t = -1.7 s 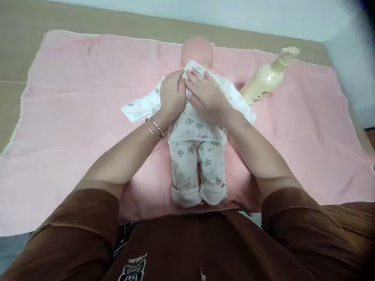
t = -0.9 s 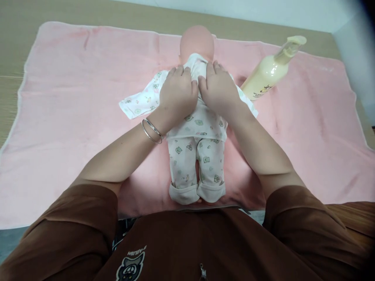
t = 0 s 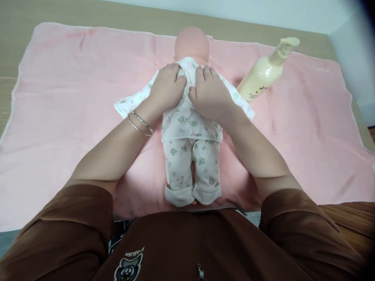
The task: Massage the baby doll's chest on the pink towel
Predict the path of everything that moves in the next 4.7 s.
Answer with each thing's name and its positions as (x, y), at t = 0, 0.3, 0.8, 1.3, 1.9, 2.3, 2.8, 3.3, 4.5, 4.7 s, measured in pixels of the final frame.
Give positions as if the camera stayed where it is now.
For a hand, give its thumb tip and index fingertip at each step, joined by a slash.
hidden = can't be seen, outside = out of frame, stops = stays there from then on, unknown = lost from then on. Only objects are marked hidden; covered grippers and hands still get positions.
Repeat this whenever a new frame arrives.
right hand: (193, 86)/(198, 68) (195, 72)/(203, 78) (193, 81)/(196, 83) (192, 78)/(198, 78) (193, 75)/(199, 78) (190, 82)/(194, 81) (191, 75)/(201, 81) (192, 76)/(200, 77) (197, 71)/(204, 86) (192, 80)/(198, 80)

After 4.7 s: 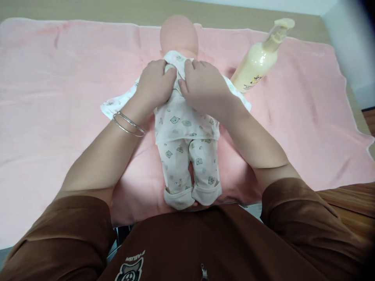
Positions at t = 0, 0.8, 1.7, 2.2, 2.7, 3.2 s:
left hand: (172, 72)/(174, 80) (169, 71)/(175, 75) (178, 69)/(175, 67) (172, 72)/(167, 76) (171, 70)/(168, 68) (169, 68)/(171, 68)
right hand: (182, 74)/(188, 73) (181, 77)/(181, 68) (184, 71)/(192, 69) (188, 69)/(195, 67) (193, 68)/(185, 57) (185, 78)/(181, 60)

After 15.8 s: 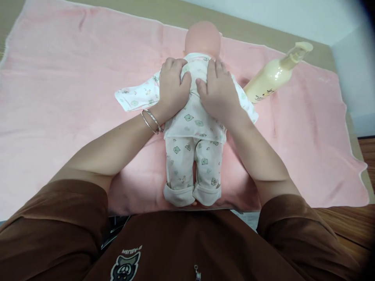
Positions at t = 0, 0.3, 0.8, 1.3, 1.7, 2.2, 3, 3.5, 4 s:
left hand: (186, 75)/(191, 68) (187, 70)/(191, 69) (190, 72)/(193, 68) (206, 86)/(204, 82) (196, 66)/(192, 75) (192, 78)/(195, 87) (188, 68)/(190, 82) (194, 70)/(195, 69) (190, 70)/(189, 71)
right hand: (200, 81)/(209, 61) (195, 90)/(187, 70) (193, 91)/(193, 69) (208, 70)/(211, 70) (201, 86)/(203, 67) (202, 82)/(208, 67) (202, 83)/(206, 77) (203, 72)/(211, 74) (204, 73)/(211, 73)

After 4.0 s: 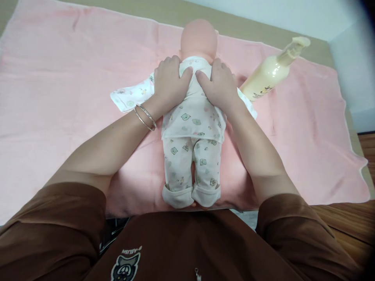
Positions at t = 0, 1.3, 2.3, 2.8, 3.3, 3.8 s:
left hand: (186, 69)/(185, 70) (190, 69)/(192, 71) (195, 83)/(200, 87) (190, 72)/(192, 76) (188, 71)/(190, 83) (186, 75)/(187, 68)
right hand: (200, 71)/(208, 72) (201, 78)/(205, 85) (208, 68)/(207, 84) (203, 75)/(206, 85) (199, 79)/(202, 79) (200, 72)/(207, 77)

